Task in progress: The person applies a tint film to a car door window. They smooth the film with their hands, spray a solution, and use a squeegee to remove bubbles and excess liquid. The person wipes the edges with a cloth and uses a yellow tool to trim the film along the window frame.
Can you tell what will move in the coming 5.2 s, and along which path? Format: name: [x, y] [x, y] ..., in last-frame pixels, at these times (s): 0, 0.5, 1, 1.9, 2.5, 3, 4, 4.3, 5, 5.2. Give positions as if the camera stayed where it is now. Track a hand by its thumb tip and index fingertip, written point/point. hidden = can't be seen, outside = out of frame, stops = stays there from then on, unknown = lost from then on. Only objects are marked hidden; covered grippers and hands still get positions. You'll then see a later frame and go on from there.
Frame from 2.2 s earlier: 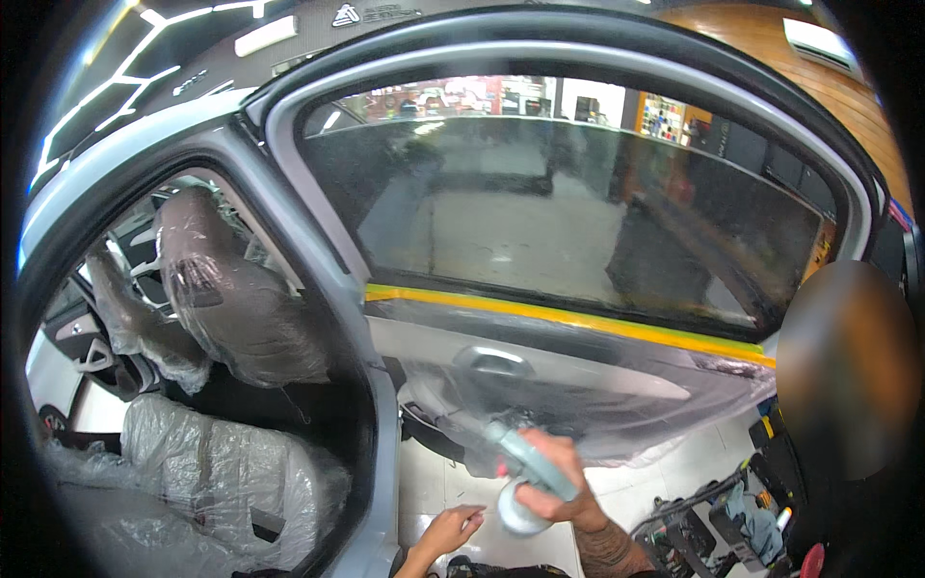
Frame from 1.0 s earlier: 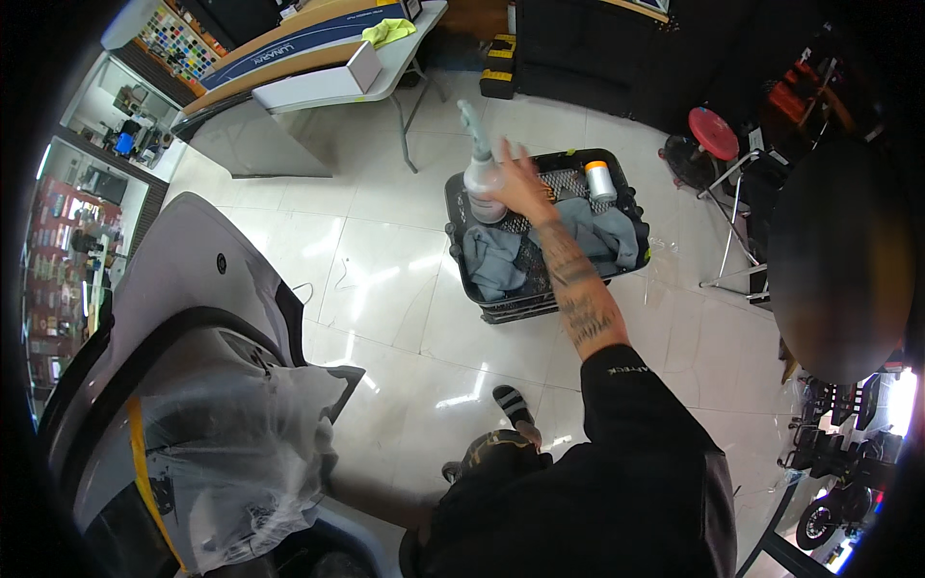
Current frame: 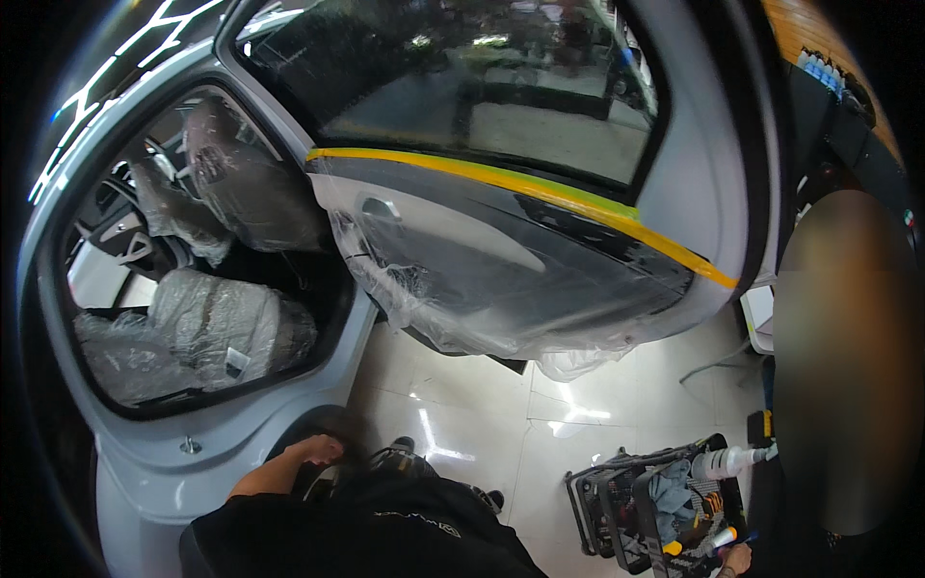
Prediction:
blue squeegee with black handle: [731, 540] [591, 354] [383, 125] [485, 151] [368, 115] [345, 121] [326, 115] [308, 77] [304, 98] [308, 119]
left hand: [337, 454]/[340, 454] [319, 218]/[333, 213] [333, 97]/[341, 92] [325, 104]/[335, 94] [270, 83]/[254, 83] [280, 61]/[278, 53] [278, 68]/[276, 60] [278, 67]/[274, 59] [265, 110]/[297, 122] [293, 137]/[307, 140]
right hand: [730, 547]/[735, 549] [563, 382]/[572, 382] [374, 142]/[392, 147] [459, 162]/[493, 177] [342, 130]/[372, 135] [334, 132]/[347, 132] [310, 127]/[330, 132] [299, 103]/[315, 97] [282, 107]/[296, 122] [282, 140]/[310, 149]

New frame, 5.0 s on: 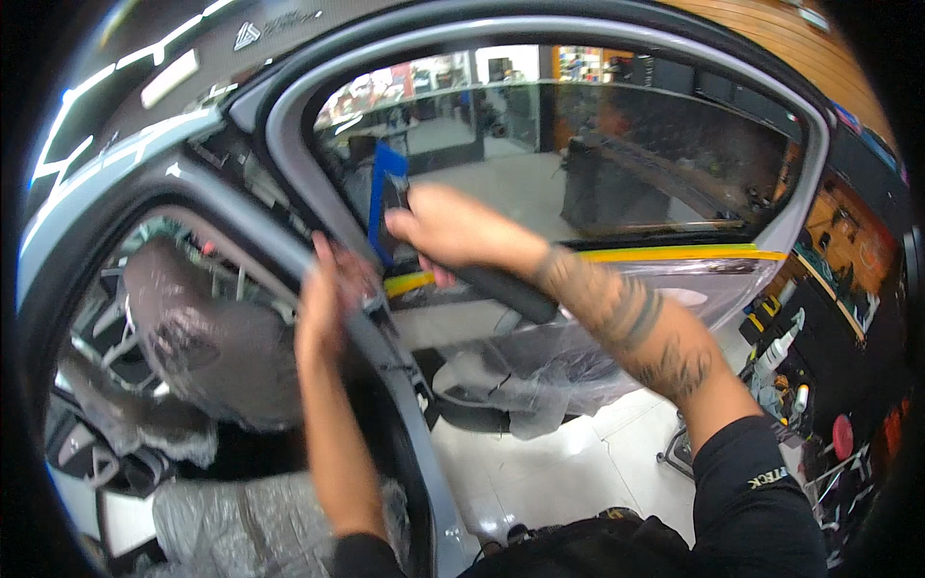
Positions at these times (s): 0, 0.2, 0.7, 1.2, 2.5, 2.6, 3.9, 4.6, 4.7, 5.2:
blue squeegee with black handle: [400, 210] [441, 239] [623, 146] [622, 242] [736, 176] [744, 169] [398, 142] [376, 186] [344, 194] [387, 245]
left hand: [317, 240]/[356, 253] [426, 272]/[448, 272] [633, 166]/[606, 174] [632, 266]/[613, 261] [744, 195]/[723, 198] [749, 186]/[729, 191] [321, 190]/[274, 190] [329, 193]/[282, 185] [330, 194]/[284, 186] [328, 199]/[275, 191]
right hand: [389, 226]/[409, 248] [447, 278]/[465, 283] [806, 167]/[777, 168] [803, 171]/[780, 191] [799, 170]/[774, 184] [799, 170]/[775, 185] [423, 179]/[443, 189] [395, 227]/[404, 227] [377, 227]/[391, 227] [400, 260]/[415, 256]

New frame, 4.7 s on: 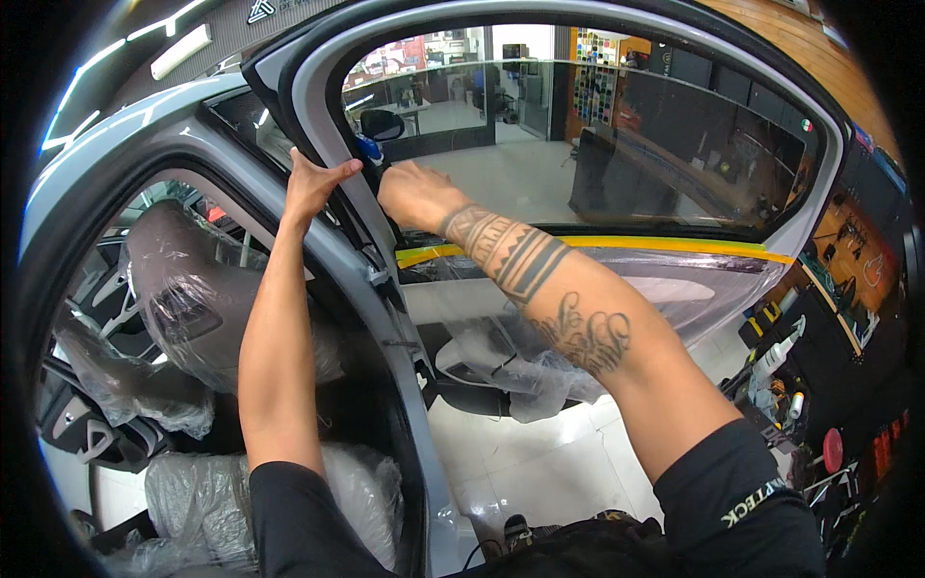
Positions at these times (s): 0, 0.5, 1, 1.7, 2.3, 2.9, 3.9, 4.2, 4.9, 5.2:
blue squeegee with black handle: [374, 163] [413, 217] [392, 92] [740, 473] hidden hidden [705, 444] [749, 419] [775, 403] [775, 403]
left hand: [358, 162]/[312, 153] [357, 167]/[303, 157] [354, 171]/[299, 159] [321, 272]/[300, 277] [448, 285]/[421, 271] [428, 226]/[392, 231] [412, 243]/[397, 233] [496, 352]/[488, 339] [656, 446]/[655, 443] [659, 450]/[649, 452]
right hand: [405, 197]/[418, 198] [424, 232]/[438, 229] [373, 100]/[388, 136] [730, 485]/[729, 480] [746, 454]/[743, 450] [688, 430]/[689, 428] [708, 456]/[707, 458] [746, 428]/[749, 432] [777, 413]/[780, 409] [764, 396]/[764, 393]

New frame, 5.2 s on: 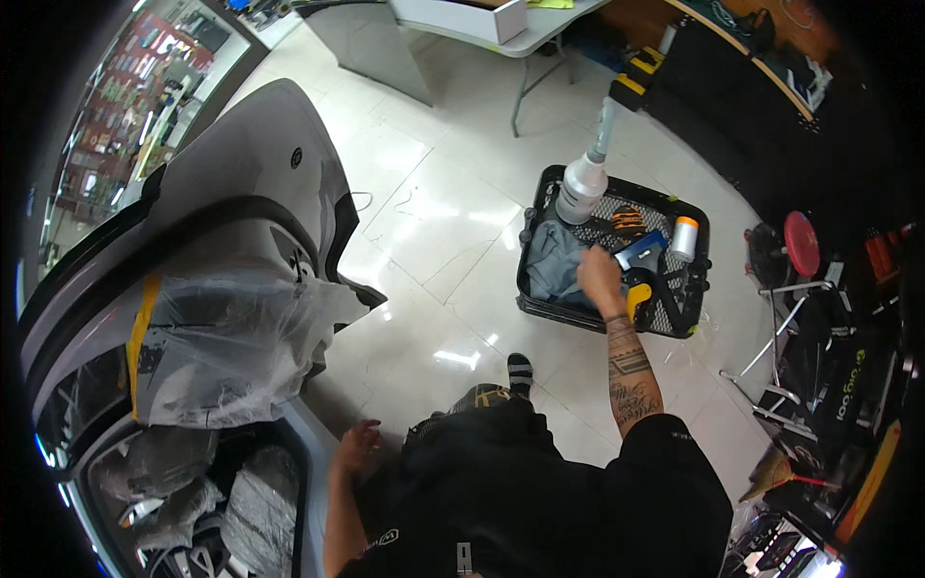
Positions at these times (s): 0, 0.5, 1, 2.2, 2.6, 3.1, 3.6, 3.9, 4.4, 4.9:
grey cloth: [585, 285] [604, 227] [307, 494] [319, 515] outside [241, 495] [256, 519] [159, 478] [124, 443] [132, 447]
left hand: [374, 431]/[376, 426] [417, 375]/[419, 353] [310, 488]/[321, 473] [335, 517]/[332, 511] [247, 552]/[227, 546] [219, 525]/[215, 525] [248, 514]/[256, 513] [166, 469]/[172, 458] [98, 447]/[96, 436] [98, 441]/[96, 432]
right hand: [586, 264]/[589, 254] [615, 223]/[598, 202] [280, 462]/[268, 448] [262, 516]/[261, 513] [209, 499]/[201, 487] [271, 497]/[270, 486] [252, 508]/[247, 473] [161, 493]/[149, 463] [120, 422]/[113, 416] [119, 424]/[112, 417]

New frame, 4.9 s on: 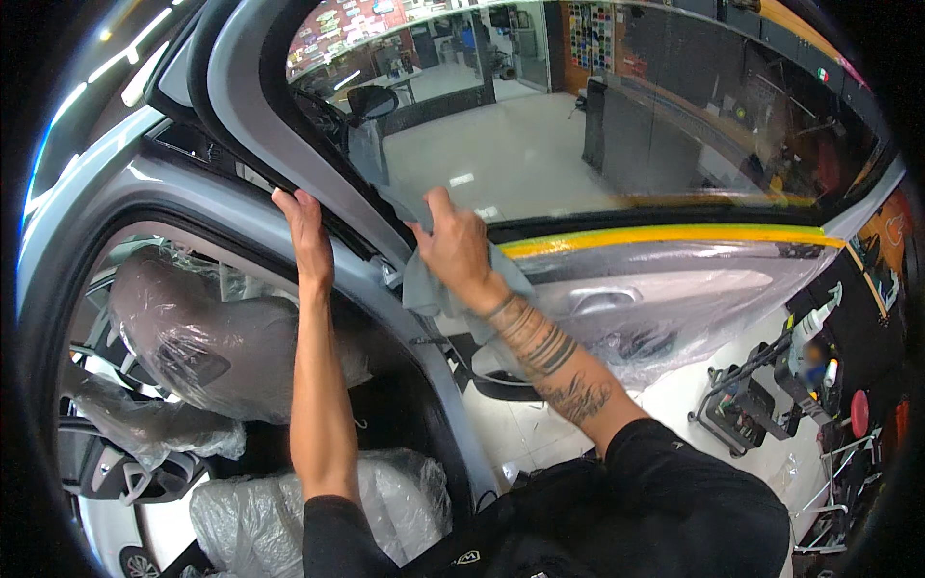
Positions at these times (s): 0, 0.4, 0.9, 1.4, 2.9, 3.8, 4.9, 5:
grey cloth: [434, 277] [446, 260] [404, 177] [403, 186] [485, 69] [814, 130] [851, 209] [836, 214]
left hand: [298, 193]/[300, 181] [296, 190]/[304, 185] [299, 191]/[306, 191] [301, 192]/[303, 184] [308, 196]/[287, 190] [504, 216]/[501, 186] [858, 186]/[847, 155] [843, 189]/[833, 164]
right hand: [413, 225]/[429, 202] [449, 216]/[469, 201] [397, 168]/[432, 147] [403, 178]/[432, 162] [538, 82]/[560, 82] [844, 158]/[824, 135] [878, 172]/[854, 179] [879, 172]/[854, 177]

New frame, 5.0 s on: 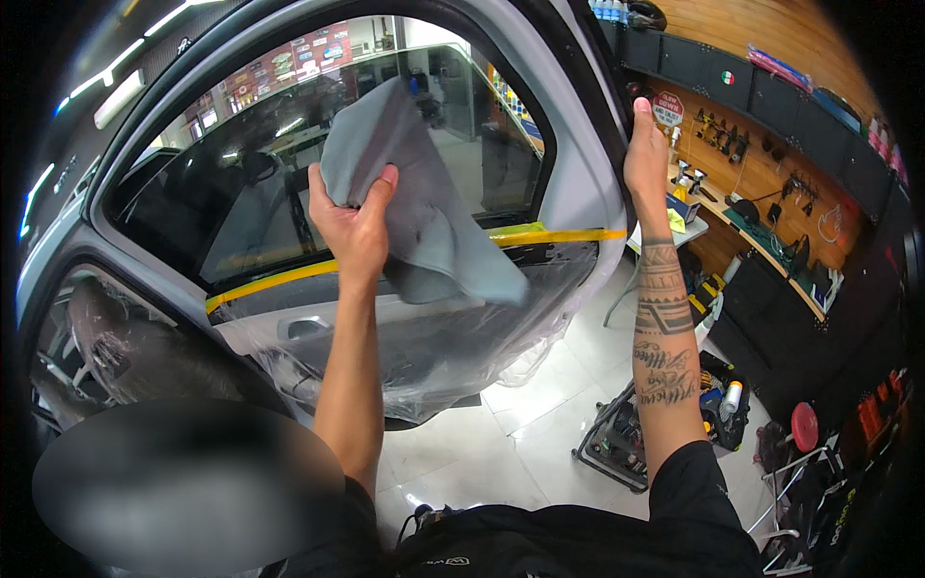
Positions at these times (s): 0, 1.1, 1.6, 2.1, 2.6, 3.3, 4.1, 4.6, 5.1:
grey cloth: [412, 195] [484, 162] [360, 223] [249, 319] [245, 308] [244, 312] [249, 310] [251, 302] [249, 302]
left hand: [402, 161]/[370, 144] [491, 166]/[459, 165] [273, 221]/[266, 207] [246, 307]/[235, 289] [235, 295]/[207, 270] [232, 299]/[206, 271] [238, 305]/[214, 274] [250, 297]/[235, 273] [246, 292]/[234, 272]
right hand: [645, 103]/[626, 137] [651, 107]/[630, 134] [650, 108]/[624, 126] [476, 185]/[525, 147] [429, 149]/[509, 123] [413, 154]/[498, 132] [247, 250]/[247, 190] [180, 244]/[161, 245] [174, 232]/[154, 234]

